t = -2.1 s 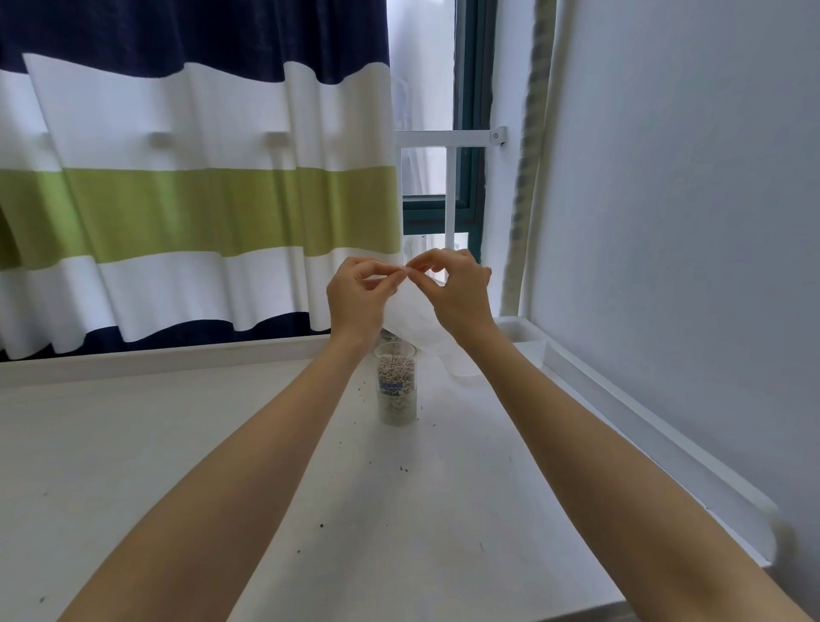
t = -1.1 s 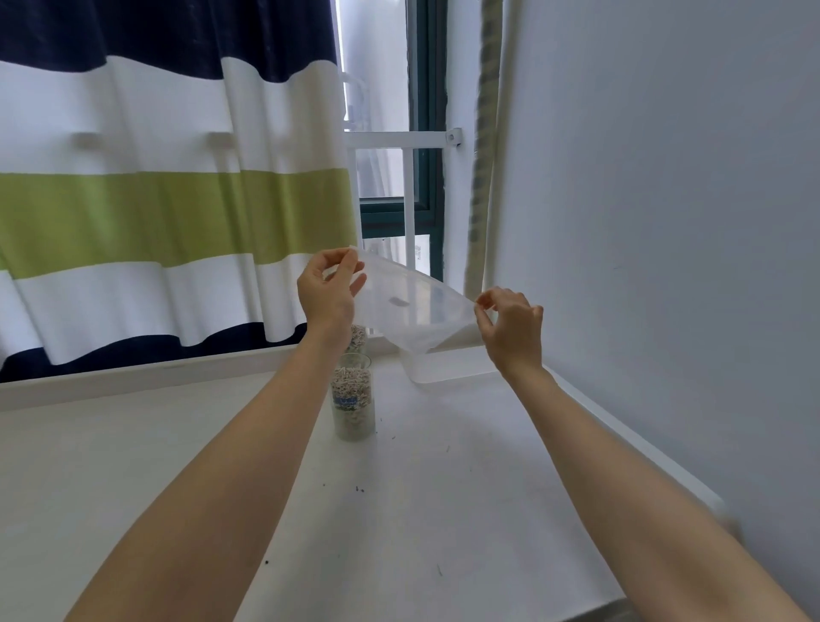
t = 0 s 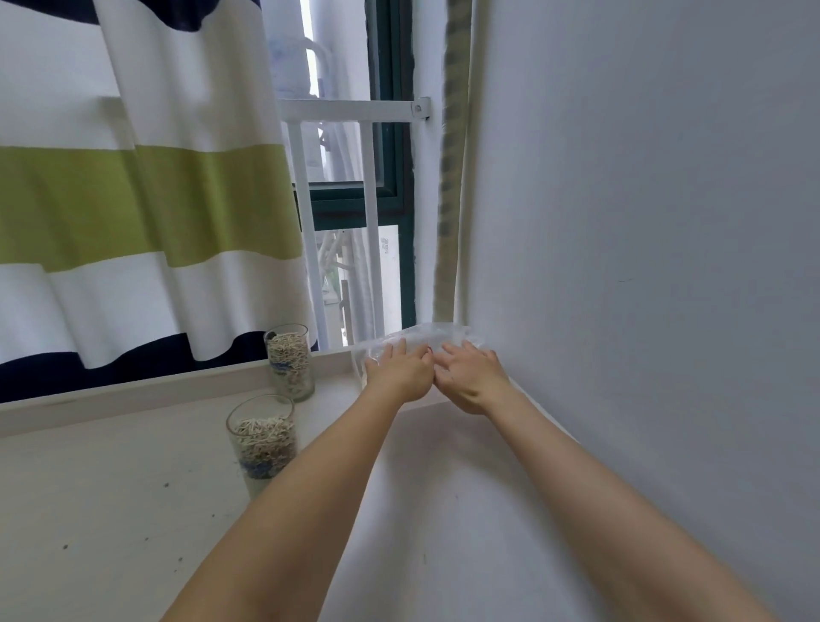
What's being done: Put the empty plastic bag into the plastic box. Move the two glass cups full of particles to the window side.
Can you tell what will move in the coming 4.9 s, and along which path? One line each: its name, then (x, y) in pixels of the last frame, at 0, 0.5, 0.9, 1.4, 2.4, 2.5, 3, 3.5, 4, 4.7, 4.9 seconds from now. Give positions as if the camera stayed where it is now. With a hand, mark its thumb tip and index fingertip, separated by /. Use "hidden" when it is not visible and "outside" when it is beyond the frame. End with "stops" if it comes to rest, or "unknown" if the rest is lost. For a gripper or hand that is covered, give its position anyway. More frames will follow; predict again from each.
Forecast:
clear plastic bag: (425, 339) (419, 352) (425, 353) (420, 358) stops
glass cup filled with particles: (264, 449) (264, 449) (264, 449) (264, 449) (268, 417) (266, 397) (282, 369) (286, 359) (219, 380) (222, 388) (222, 388)
left hand: (422, 352)/(423, 343) (416, 365)/(418, 365) (406, 355)/(406, 366) (320, 328)/(318, 347) (146, 432)/(162, 430) (139, 466)/(135, 451) (269, 446)/(250, 406) (286, 445)/(277, 408) (263, 442)/(278, 434) (257, 448)/(271, 440) (251, 468)/(261, 449)
right hand: (432, 362)/(425, 350) (428, 375)/(417, 368) (445, 378)/(438, 364) (291, 364)/(301, 355) (235, 417)/(281, 375) (230, 400)/(279, 359) (254, 369)/(295, 334) (257, 364)/(297, 325) (194, 387)/(231, 349) (318, 415)/(335, 411) (294, 462)/(322, 430)

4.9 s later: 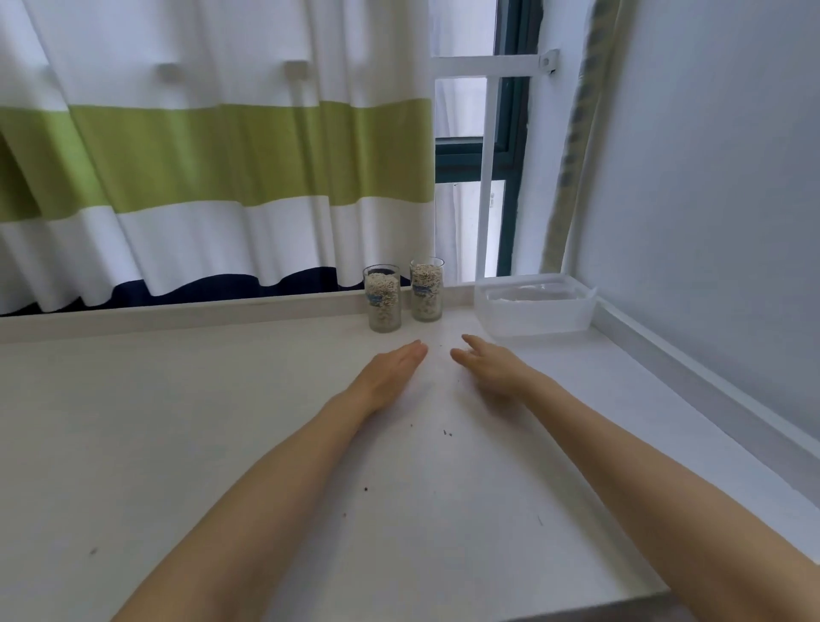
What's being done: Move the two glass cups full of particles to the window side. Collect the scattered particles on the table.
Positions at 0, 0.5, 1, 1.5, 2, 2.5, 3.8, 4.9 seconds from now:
left hand: (424, 348)/(419, 343) (282, 396)/(253, 371) (248, 437)/(190, 429) (319, 352)/(308, 343) (170, 413)/(104, 418) (305, 354)/(306, 381) (426, 491)/(384, 401) (468, 468)/(414, 370)
right hand: (451, 351)/(463, 336) (383, 389)/(396, 354) (319, 419)/(333, 380) (334, 401)/(343, 375) (229, 442)/(248, 399) (241, 447)/(263, 408) (406, 372)/(410, 346) (435, 347)/(451, 331)

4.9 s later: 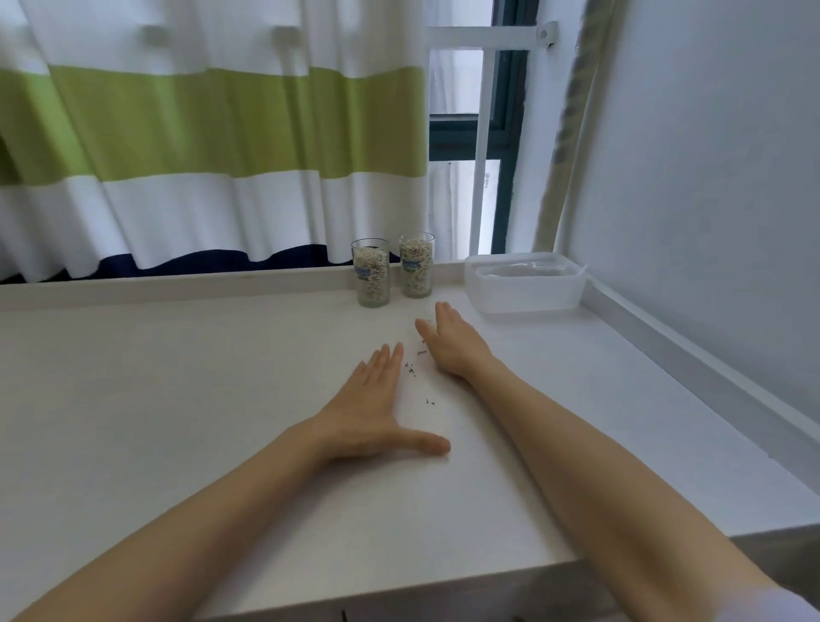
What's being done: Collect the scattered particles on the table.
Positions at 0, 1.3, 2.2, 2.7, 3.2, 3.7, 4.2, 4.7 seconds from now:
handful of loose particles: (415, 363) (436, 369) (436, 369) (436, 369) (436, 369) (439, 361) hidden hidden
left hand: (448, 436)/(399, 342) (544, 462)/(497, 364) (376, 302)/(381, 302) (477, 345)/(429, 319) (406, 320)/(360, 311) (423, 339)/(415, 317) (385, 302)/(381, 296) (381, 304)/(390, 302)
right hand: (422, 322)/(439, 307) (497, 300)/(491, 297) (420, 364)/(420, 341) (502, 307)/(486, 315) (456, 339)/(485, 318) (439, 347)/(436, 321) (440, 364)/(419, 349) (465, 365)/(460, 379)

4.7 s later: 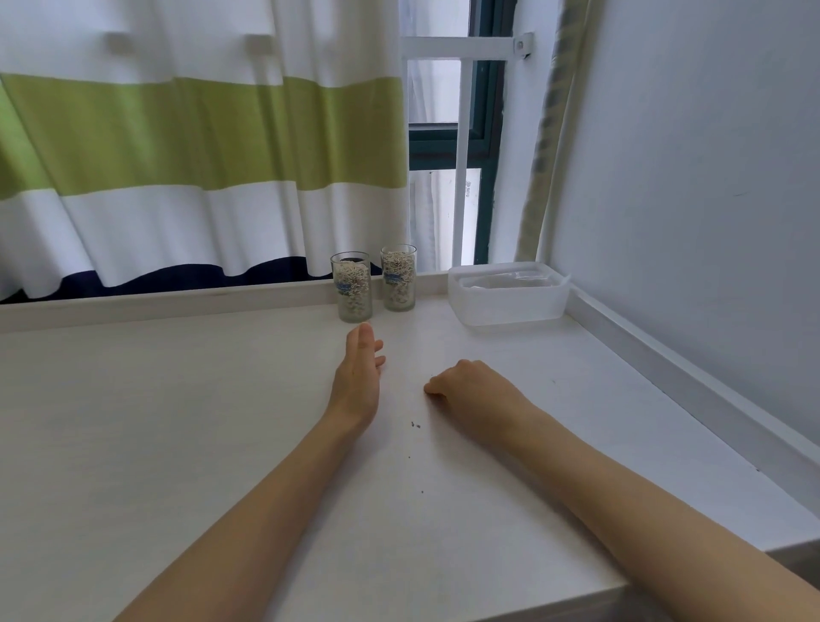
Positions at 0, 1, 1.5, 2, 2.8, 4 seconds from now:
handful of loose particles: hidden (392, 371) (368, 378) (369, 381) stops
left hand: (362, 323)/(371, 318) (402, 349)/(417, 333) (352, 349)/(388, 327) (353, 348)/(396, 331) stops
right hand: (450, 383)/(445, 397) (393, 356)/(377, 352) (454, 352)/(432, 354) (454, 390)/(432, 381) (444, 397)/(444, 364) (456, 398)/(446, 407)

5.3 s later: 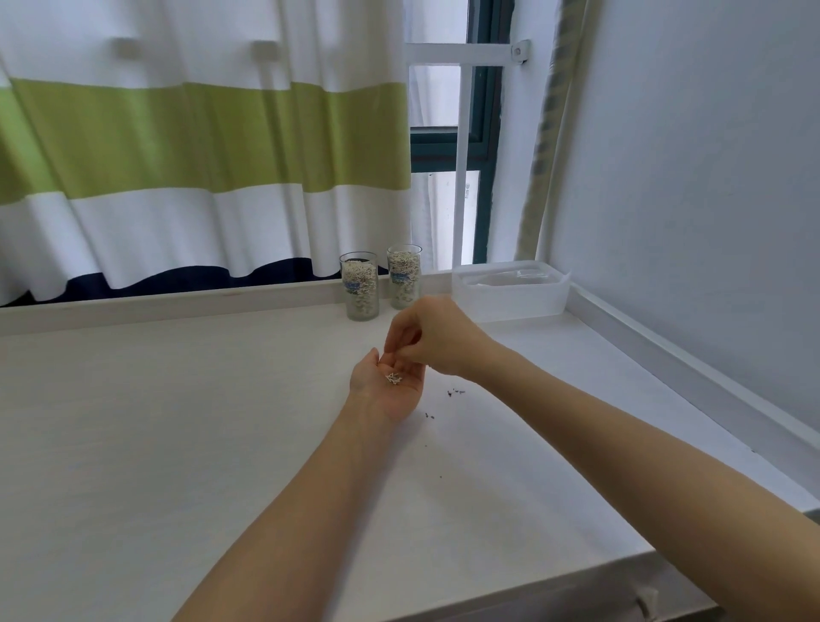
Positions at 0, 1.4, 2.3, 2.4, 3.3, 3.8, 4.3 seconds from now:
right hand: (404, 351)/(388, 352) (464, 391)/(457, 401) (416, 342)/(403, 339) (441, 345)/(430, 343) (462, 379)/(446, 386) (431, 335)/(416, 331) (464, 389)/(443, 394)

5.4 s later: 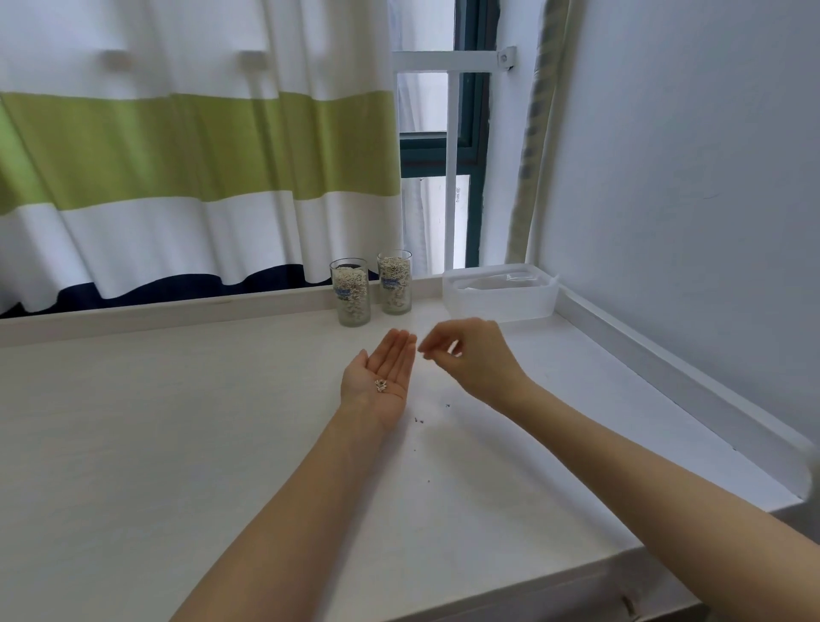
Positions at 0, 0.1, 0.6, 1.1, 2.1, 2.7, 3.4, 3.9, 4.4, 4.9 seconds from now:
handful of loose particles: (382, 385) (379, 386) (379, 388) (390, 390) (380, 389) (375, 388) (456, 396) (465, 397) (355, 382) (408, 394)
left hand: (370, 353)/(408, 336) (367, 352)/(404, 337) (366, 354)/(403, 339) (382, 358)/(419, 346) (366, 356)/(405, 341) (361, 357)/(398, 338) (440, 364)/(489, 344) (446, 364)/(499, 340) (337, 359)/(373, 328) (389, 364)/(433, 340)
right hand: (433, 349)/(417, 349) (453, 371)/(436, 371) (451, 393)/(435, 391) (422, 353)/(412, 346) (479, 431)/(465, 439) (410, 406)/(409, 383) (475, 498)/(484, 429) (540, 494)/(550, 431) (357, 416)/(380, 373) (506, 372)/(554, 353)

